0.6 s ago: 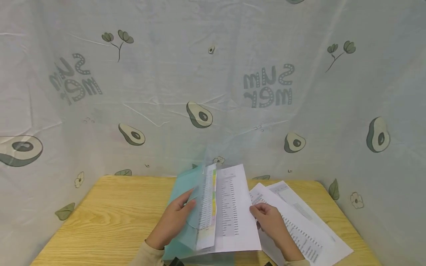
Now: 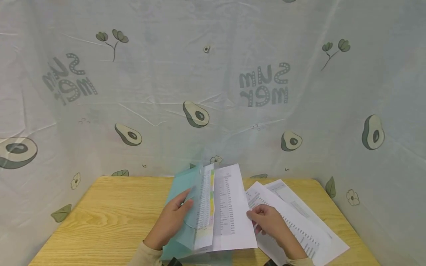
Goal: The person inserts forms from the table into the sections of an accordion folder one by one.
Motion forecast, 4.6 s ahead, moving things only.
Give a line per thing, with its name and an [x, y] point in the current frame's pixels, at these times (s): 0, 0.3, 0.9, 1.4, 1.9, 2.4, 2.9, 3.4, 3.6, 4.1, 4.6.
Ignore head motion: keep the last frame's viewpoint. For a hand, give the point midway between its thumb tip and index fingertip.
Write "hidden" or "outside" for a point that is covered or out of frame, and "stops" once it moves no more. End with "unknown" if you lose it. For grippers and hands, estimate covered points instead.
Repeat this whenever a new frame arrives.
white printed form: [231, 208] [227, 207] [222, 208] [224, 208] [223, 208] [219, 208] stops
white printed form: [292, 229] [292, 229] [292, 229] [292, 229] [292, 229] [292, 229] [292, 229] [292, 229] [292, 229] [277, 225] [266, 222]
right hand: [253, 215] [247, 215] [235, 217] [242, 214] [236, 220] [229, 223] [227, 223] [247, 213] [262, 215] [267, 223] [283, 212]

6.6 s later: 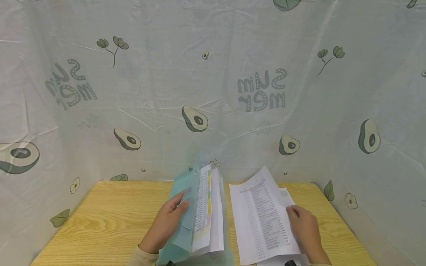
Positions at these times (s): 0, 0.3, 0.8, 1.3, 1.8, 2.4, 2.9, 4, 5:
white printed form: [264, 217] [264, 212] [263, 210] [259, 207] [255, 208] [254, 206] [253, 206] [240, 210] [227, 212]
right hand: [293, 207] [295, 205] [295, 205] [291, 203] [287, 203] [287, 203] [282, 202] [266, 205] [246, 209]

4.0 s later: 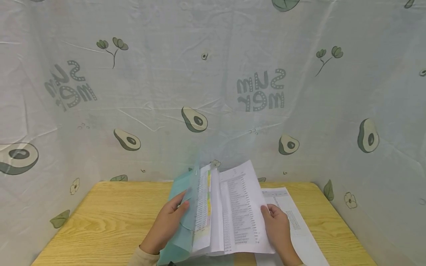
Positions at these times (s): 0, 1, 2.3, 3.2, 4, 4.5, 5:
white printed form: [240, 210] [227, 212] [224, 212] stops
white printed form: [293, 226] [293, 226] [293, 226] [293, 226] [293, 226] [293, 226] [271, 225]
right hand: [266, 206] [246, 210] [236, 222] [235, 227] [250, 219] [277, 217] [272, 220]

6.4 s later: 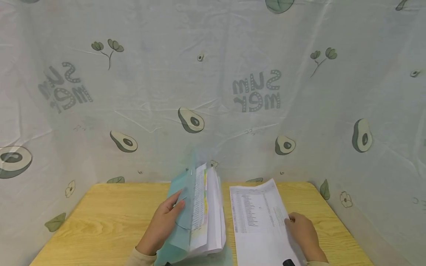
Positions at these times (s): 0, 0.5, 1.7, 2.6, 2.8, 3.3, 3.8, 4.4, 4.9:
white printed form: [262, 225] [263, 220] [262, 208] [255, 209] [253, 209] [252, 209] [247, 209] [243, 212] [240, 213]
right hand: [292, 219] [293, 210] [295, 201] [287, 202] [286, 203] [284, 203] [279, 203] [271, 205] [268, 206]

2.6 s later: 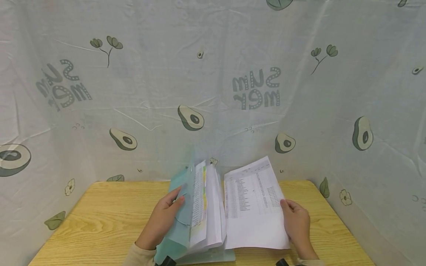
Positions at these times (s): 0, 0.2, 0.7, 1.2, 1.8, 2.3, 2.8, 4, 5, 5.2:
white printed form: [254, 207] [253, 207] [252, 207] [247, 207] [243, 210] [240, 212] [238, 214] [237, 217] [233, 215] [232, 215]
right hand: [287, 200] [285, 201] [284, 201] [278, 202] [271, 203] [268, 204] [260, 207] [257, 217] [249, 218] [249, 220]

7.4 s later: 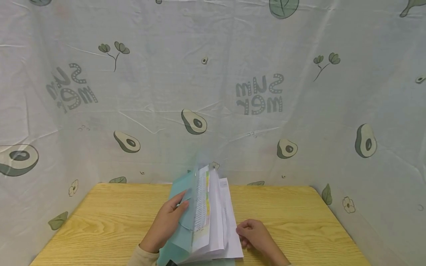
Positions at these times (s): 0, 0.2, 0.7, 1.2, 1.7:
right hand: [241, 231] [240, 232] [236, 233] stops

